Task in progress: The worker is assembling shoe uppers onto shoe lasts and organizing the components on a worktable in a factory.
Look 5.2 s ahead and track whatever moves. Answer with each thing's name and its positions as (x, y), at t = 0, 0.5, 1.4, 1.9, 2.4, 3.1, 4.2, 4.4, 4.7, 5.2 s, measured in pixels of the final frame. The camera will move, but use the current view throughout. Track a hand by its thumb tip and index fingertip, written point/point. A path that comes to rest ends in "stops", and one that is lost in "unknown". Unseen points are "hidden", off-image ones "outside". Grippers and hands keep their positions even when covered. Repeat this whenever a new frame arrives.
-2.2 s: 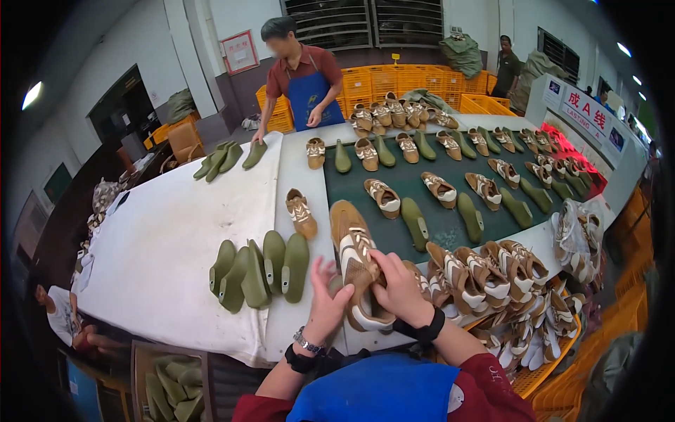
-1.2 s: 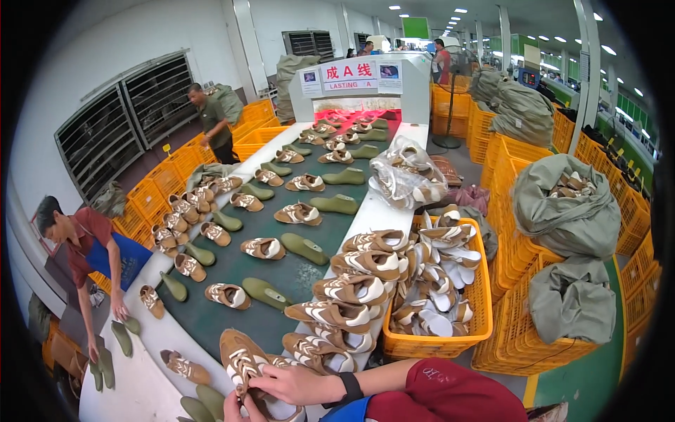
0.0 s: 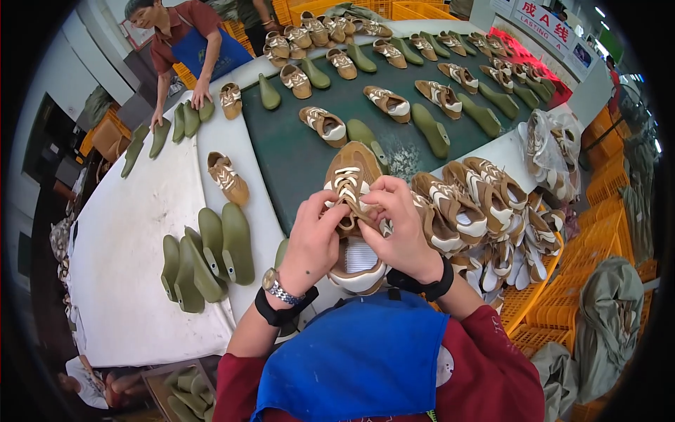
tan and white shoe upper: (353, 216) (339, 215) (323, 219) (319, 208) (382, 208) (405, 203) (290, 138) stops
green shoe last: (237, 243) (237, 243) (237, 243) (237, 243) (237, 242) (314, 167) (334, 164) stops
green shoe last: (283, 256) (283, 256) (283, 256) (283, 256) (283, 256) hidden (277, 281) (285, 278) (273, 265) (271, 261)
left hand: (327, 226)/(343, 215) (328, 229)/(329, 217) (288, 216)/(293, 201) (273, 239)/(255, 202) (245, 256)/(223, 234) (324, 180)/(314, 166) (285, 319)/(267, 289) (291, 316)/(281, 285) (282, 290)/(267, 265) (250, 213)/(233, 196)
right hand: (368, 223)/(367, 198) (360, 217)/(355, 195) (339, 241)/(333, 228) (331, 267)/(331, 244) (386, 239)/(406, 225) (415, 243)/(435, 227) (300, 165)/(294, 154) (315, 159)/(308, 147) (470, 221)/(465, 202) (510, 285)/(508, 283)

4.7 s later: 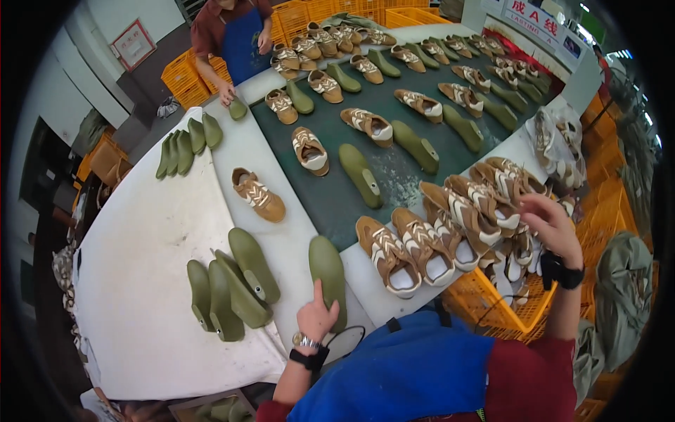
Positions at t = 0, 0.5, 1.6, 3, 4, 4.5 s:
tan and white shoe upper: (258, 194) (263, 193) (399, 251) (423, 223) (436, 262) (356, 271)
green shoe last: (328, 280) (327, 266) stops
left hand: (337, 304)/(318, 280) (291, 226)/(270, 209) (313, 207)/(319, 195) (397, 241)/(396, 225) (410, 261)/(424, 255) (332, 277)/(331, 260)
right hand: (527, 220)/(521, 203) (539, 275)/(537, 274) (454, 235)/(436, 243) (425, 254)/(417, 247) (449, 259)/(454, 243) (449, 242)/(448, 218)

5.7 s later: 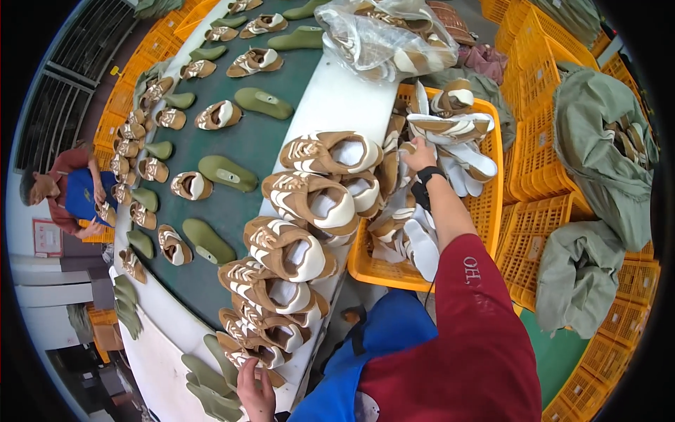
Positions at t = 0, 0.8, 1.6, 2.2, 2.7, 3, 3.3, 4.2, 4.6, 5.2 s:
tan and white shoe upper: hidden (425, 190) (317, 170) stops
tan and white shoe upper: hidden hidden (390, 168) (465, 205) (299, 265) (278, 247) (283, 232) stops
tan and white shoe upper: hidden hidden hidden hidden hidden hidden (414, 244) (431, 251) (270, 273) (259, 284)
left hand: (268, 373)/(255, 360) (354, 312)/(359, 296) (320, 335)/(319, 317) (341, 312)/(342, 289) (296, 307)/(303, 280) (263, 258)/(277, 248) (282, 274)/(276, 256) (366, 313)/(369, 278) (295, 321)/(273, 288) (236, 299)/(257, 318)
right hand: (404, 156)/(415, 142) (461, 244)/(504, 179) (385, 186)/(398, 164) (522, 166)/(506, 167) (423, 169)/(403, 154) (427, 207)/(429, 207) (424, 256)/(432, 250) (464, 247)/(470, 256) (401, 328)/(383, 309) (441, 243)/(450, 236)

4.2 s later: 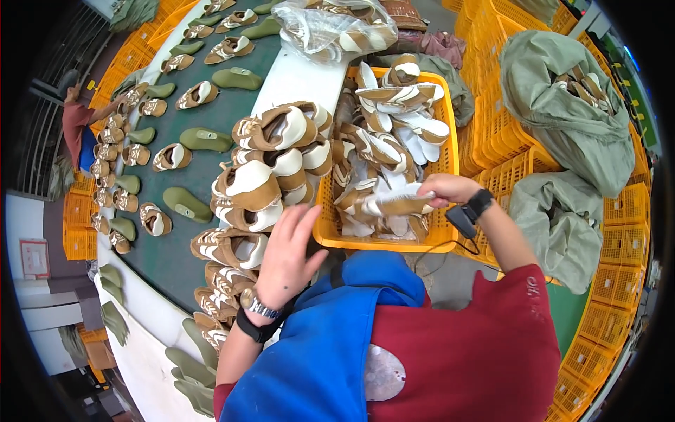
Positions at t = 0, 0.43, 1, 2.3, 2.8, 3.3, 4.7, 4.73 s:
tan and white shoe upper: (388, 203) (226, 205) (225, 241) stops
tan and white shoe upper: hidden hidden (414, 197) (285, 133) (293, 88) stops
tan and white shoe upper: hidden hidden hidden hidden hidden (381, 145) (282, 183) (278, 180)
left hand: (323, 253)/(318, 209) (250, 252)/(231, 224) (205, 258)/(226, 280) (313, 242)/(268, 186) (286, 292)/(281, 256) (285, 295)/(282, 262) (271, 240)/(243, 198) (269, 241)/(237, 199)
right hand: (419, 194)/(427, 203) (349, 246)/(329, 228) (406, 210)/(416, 204) (320, 241)/(310, 218) (331, 110)/(324, 103) (399, 144)/(398, 136) (308, 212)/(281, 176) (305, 207)/(277, 173)

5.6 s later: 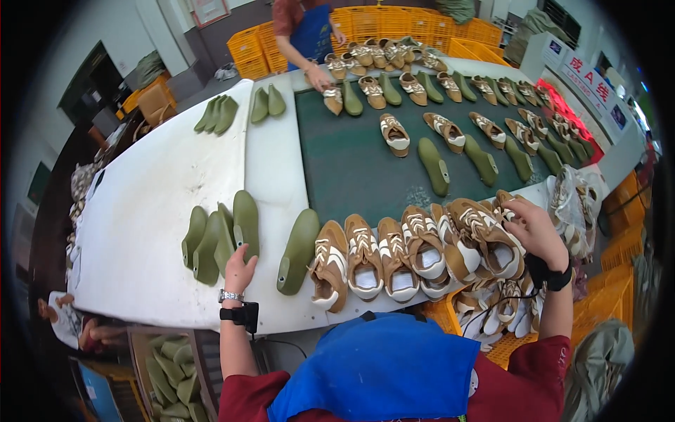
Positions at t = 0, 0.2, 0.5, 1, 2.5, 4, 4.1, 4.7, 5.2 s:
tan and white shoe upper: (329, 266) (329, 266) (329, 266) (329, 266) (321, 249) (247, 313) (250, 312) (240, 310) (231, 258)
green shoe last: (246, 224) (246, 224) (246, 224) (242, 215) (394, 166) stops
green shoe last: (226, 241) (226, 241) (226, 241) (227, 237) (243, 229) (257, 249) stops
left hand: (257, 260)/(248, 247) (282, 261)/(274, 245) (243, 248)/(232, 233) (245, 261)/(221, 246) (248, 246)/(234, 227) (198, 329)/(204, 324) (197, 330)/(205, 328) (190, 315)/(206, 315) (205, 296)/(211, 288)
right hand: (505, 230)/(502, 211) (421, 280)/(415, 265) (304, 277)/(298, 268) (244, 244)/(240, 233) (324, 293)/(319, 280) (255, 276)/(253, 280) (251, 268)/(255, 274) (255, 277)/(255, 273) (245, 240)/(252, 237)

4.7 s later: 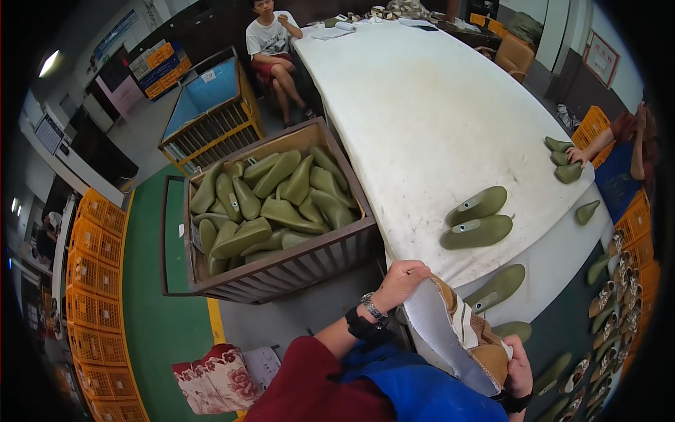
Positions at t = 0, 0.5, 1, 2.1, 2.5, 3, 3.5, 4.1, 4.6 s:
tan and white shoe upper: (456, 335) (500, 299) hidden (571, 351) stops
left hand: (429, 268)/(426, 278) (437, 259)/(445, 260) (419, 303)/(426, 288) (408, 306)/(423, 295) (381, 305)/(398, 297) (397, 387)/(414, 377) outside unknown
right hand: (506, 363)/(499, 346) (539, 341)/(531, 331) (629, 309)/(634, 310) (521, 275)/(521, 258) (462, 391)/(473, 372) outside outside outside outside

